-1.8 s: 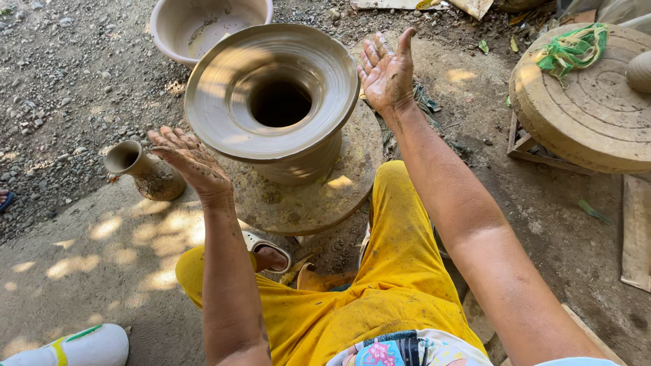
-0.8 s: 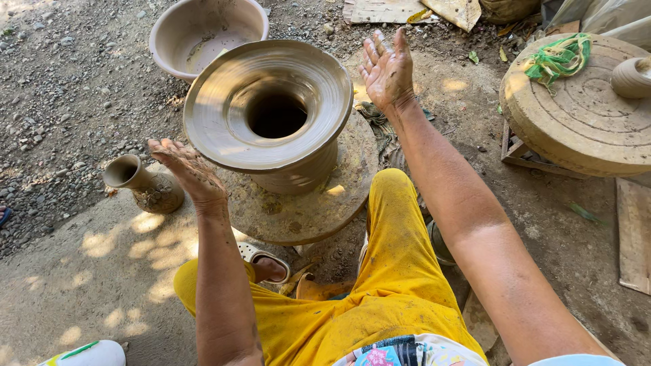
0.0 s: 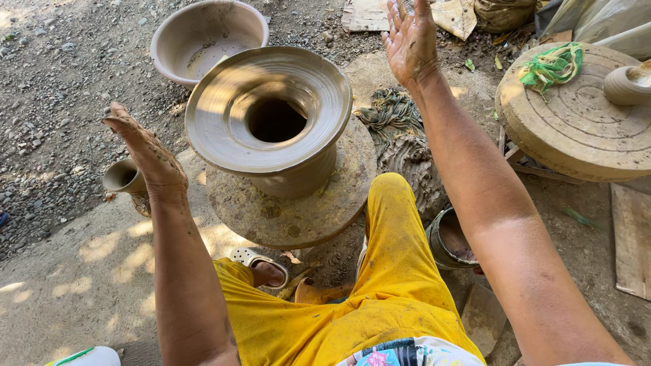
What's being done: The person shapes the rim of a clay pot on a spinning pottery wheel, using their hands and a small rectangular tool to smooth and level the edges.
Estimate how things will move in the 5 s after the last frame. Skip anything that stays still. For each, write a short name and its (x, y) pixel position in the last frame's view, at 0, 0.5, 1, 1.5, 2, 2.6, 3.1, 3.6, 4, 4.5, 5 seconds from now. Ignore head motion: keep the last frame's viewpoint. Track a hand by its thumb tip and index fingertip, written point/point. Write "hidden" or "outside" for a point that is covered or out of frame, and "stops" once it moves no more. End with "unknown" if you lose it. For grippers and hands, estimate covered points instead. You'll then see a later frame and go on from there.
round pottery wheel: (291, 209) (291, 209) (281, 212) (280, 216) (275, 218) (281, 216) stops
large clay pot with flared rim: (274, 119) (274, 119) (260, 123) (259, 126) (258, 129) (263, 130) (261, 129) (261, 129) (263, 130) stops
left hand: (110, 133)/(109, 109) (227, 211)/(210, 211) (260, 233)/(233, 223) (258, 235)/(241, 237) (266, 235)/(251, 227) (268, 238)/(248, 226) (266, 238)/(241, 225) (263, 238)/(236, 225) (275, 233)/(248, 219) (320, 240)/(291, 223) (272, 237)/(232, 245)
right hand: outside (355, 134)/(361, 128) (336, 207)/(341, 186) (333, 209)/(341, 182) (342, 187)/(342, 171) (354, 203)/(360, 184) (355, 201)/(361, 182) (351, 195)/(355, 182) (365, 126)/(357, 127) (368, 115)/(360, 114) (368, 117)/(362, 115)

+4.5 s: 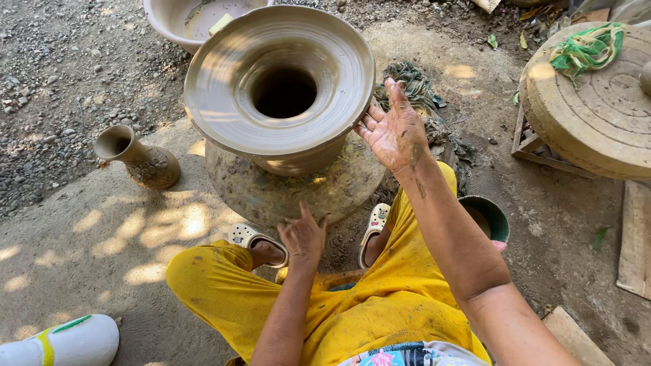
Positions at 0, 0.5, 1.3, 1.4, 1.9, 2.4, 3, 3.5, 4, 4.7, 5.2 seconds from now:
left hand: (329, 217)/(299, 196) (280, 211)/(236, 217) (331, 221)/(306, 205) (300, 214)/(257, 213) (356, 231)/(313, 225) (371, 250)/(360, 233) (367, 255)/(350, 235) (365, 256)/(349, 236) (361, 247)/(333, 230) (366, 252)/(345, 232) (367, 254)/(347, 232)
right hand: (403, 83)/(388, 81) (402, 86)/(390, 83) (397, 91)/(387, 84) (396, 91)/(387, 84) (394, 91)/(388, 84) (393, 93)/(379, 97) (391, 96)/(384, 92) (390, 98)/(385, 93) (387, 103)/(384, 95) (383, 104)/(372, 99) (379, 107)/(372, 99)

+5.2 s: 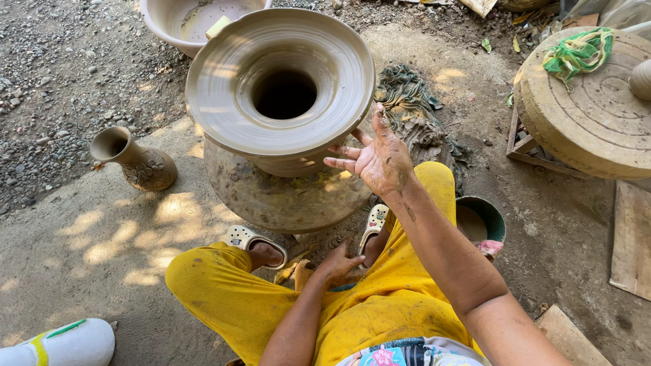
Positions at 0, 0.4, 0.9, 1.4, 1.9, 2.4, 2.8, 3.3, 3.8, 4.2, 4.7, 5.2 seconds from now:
left hand: (367, 259)/(347, 237) (367, 260)/(347, 239) (367, 261)/(347, 237) (367, 262)/(344, 233) (366, 263)/(342, 233) (366, 263)/(343, 232) (366, 264)/(342, 233) (365, 264)/(343, 232) (365, 263)/(343, 232) (367, 263)/(345, 236) (329, 224)/(332, 227) (330, 223)/(339, 228)
right hand: (381, 112)/(373, 105) (379, 115)/(370, 107) (389, 119)/(367, 116) (385, 124)/(352, 117) (387, 120)/(353, 115) (388, 115)/(349, 114) (390, 116)/(351, 113) (385, 119)/(346, 117) (375, 128)/(341, 133) (351, 158)/(319, 162) (388, 143)/(364, 134) (450, 97)/(419, 86)

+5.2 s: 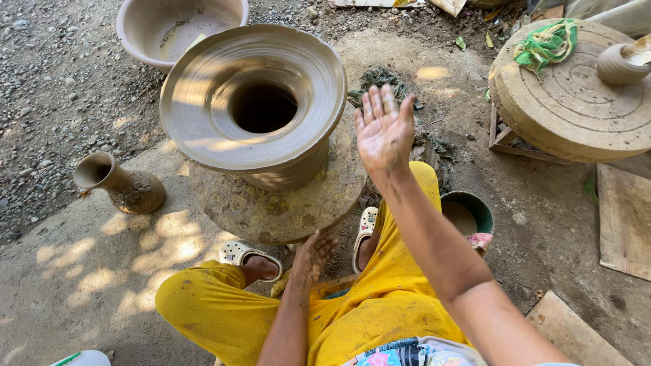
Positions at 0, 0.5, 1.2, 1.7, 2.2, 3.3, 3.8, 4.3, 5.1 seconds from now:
large clay pot with flared rim: (259, 108) (262, 108) (259, 107) (261, 106) (262, 106) (264, 104) (265, 103) (266, 102) (252, 95)
left hand: (317, 230)/(326, 233) (346, 267)/(333, 260) (326, 239)/(321, 241) (340, 261)/(324, 243) (341, 260)/(325, 245) (342, 260)/(327, 242) (342, 260)/(326, 244) (341, 260)/(328, 244) (286, 222)/(284, 226)
right hand: (414, 97)/(386, 88) (406, 51)/(376, 47) (385, 44)/(365, 38) (384, 39)/(364, 35) (381, 38)/(364, 35) outside outside outside (357, 70)/(349, 77)

